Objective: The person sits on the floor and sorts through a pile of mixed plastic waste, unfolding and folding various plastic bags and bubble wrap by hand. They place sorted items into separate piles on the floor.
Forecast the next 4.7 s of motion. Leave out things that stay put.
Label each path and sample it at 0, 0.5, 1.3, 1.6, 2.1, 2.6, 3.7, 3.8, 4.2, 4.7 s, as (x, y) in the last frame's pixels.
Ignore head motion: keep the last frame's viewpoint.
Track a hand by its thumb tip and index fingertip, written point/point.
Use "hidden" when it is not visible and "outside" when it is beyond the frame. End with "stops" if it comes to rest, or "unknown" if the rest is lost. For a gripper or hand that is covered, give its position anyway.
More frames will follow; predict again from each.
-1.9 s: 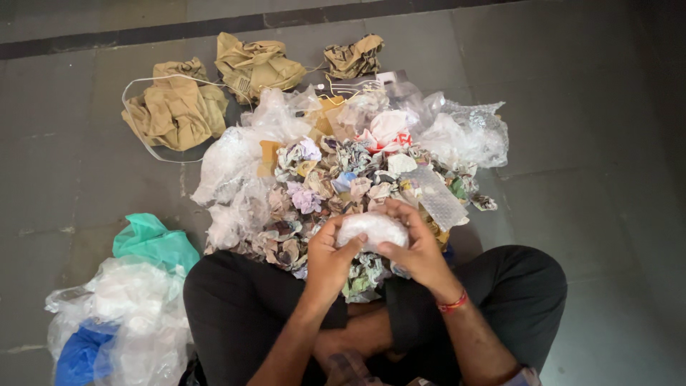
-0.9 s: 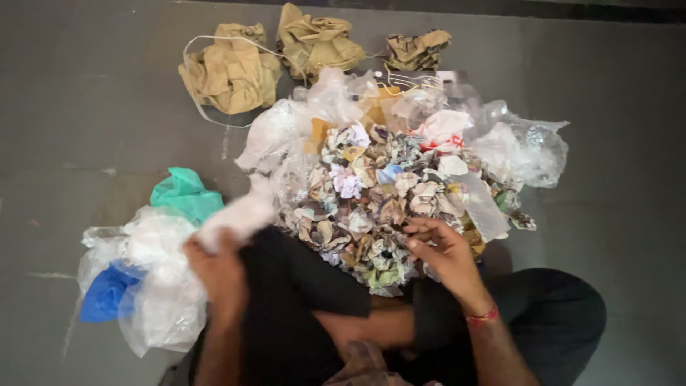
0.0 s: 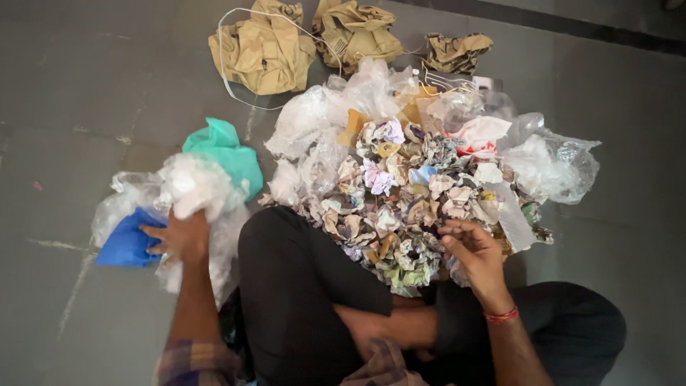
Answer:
small folded white plastic wrap: (194, 199) (195, 177) stops
white plastic strap loop: (277, 59) (277, 59) (276, 63) (265, 54) (288, 20) (638, 206) (459, 191) (460, 191) (458, 208) (455, 212)
left hand: (203, 204)/(174, 202) (210, 189)/(154, 193) (337, 79)/(335, 79) (346, 65)/(338, 70) (340, 12)/(337, 5) (432, 199)/(446, 170) (368, 192)/(376, 176) (372, 194)/(380, 178) (382, 193)/(387, 179) (391, 202)/(391, 182)
right hand: (447, 240)/(448, 223) (452, 239)/(453, 223) (469, 233)/(467, 225) (463, 232)/(460, 223) (457, 231)/(455, 221) (655, 305)/(619, 223) (522, 227)/(527, 207) (521, 227)/(526, 208) (520, 226)/(517, 211) (516, 226)/(506, 224)

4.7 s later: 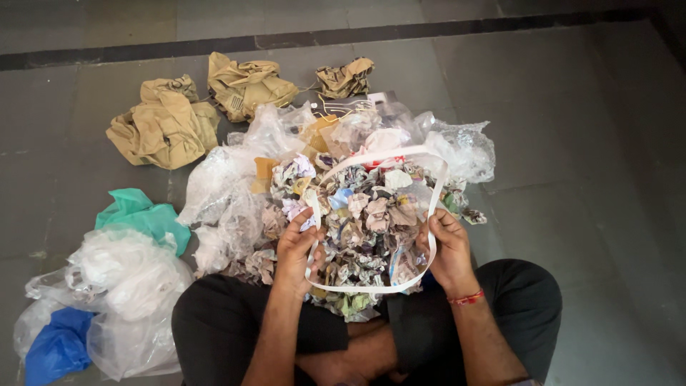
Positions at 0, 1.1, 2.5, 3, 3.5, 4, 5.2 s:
white plastic strap loop: (375, 222) (284, 200) (143, 237) (134, 271) stops
bubble wrap pouch with yellow sticker: (422, 200) (422, 200) (422, 200) (422, 200) (422, 200) (425, 202) (373, 193)
left hand: (316, 230)/(313, 211) (354, 258)/(363, 254) (122, 288)/(109, 282) (91, 292)/(65, 292) (286, 222)/(287, 222) (303, 223)/(301, 223) (357, 250)/(327, 218)
right hand: (434, 217)/(426, 218) (400, 237)/(401, 209) (399, 241)/(397, 214) (396, 239)/(394, 215) (451, 199)/(447, 191) (420, 206)/(432, 188) (382, 230)/(379, 226)

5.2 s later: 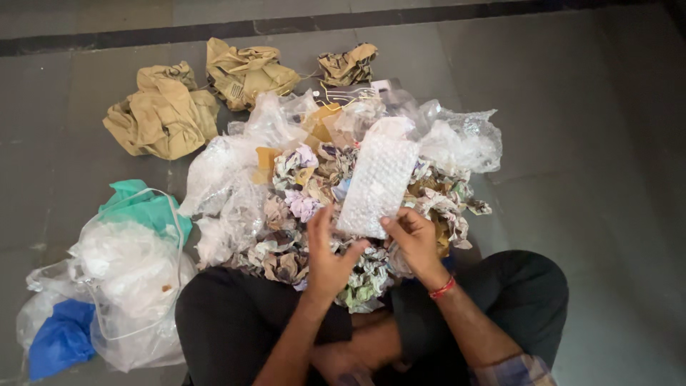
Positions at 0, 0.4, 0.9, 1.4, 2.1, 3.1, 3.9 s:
bubble wrap pouch with yellow sticker: (377, 184) (369, 207) (371, 200) (375, 205) (387, 203) (258, 179) (78, 274)
left hand: (360, 242)/(330, 210) (346, 232)/(342, 227) (345, 226)/(318, 201) (338, 230)/(337, 218) (351, 243)/(356, 225) (244, 223)/(240, 217) (197, 258)/(190, 254)
right hand: (385, 222)/(383, 218) (387, 233)/(384, 214) (406, 206)/(411, 192) (421, 207)/(418, 189) (413, 204)/(411, 201) (417, 204)/(415, 196) (427, 201)/(425, 194)

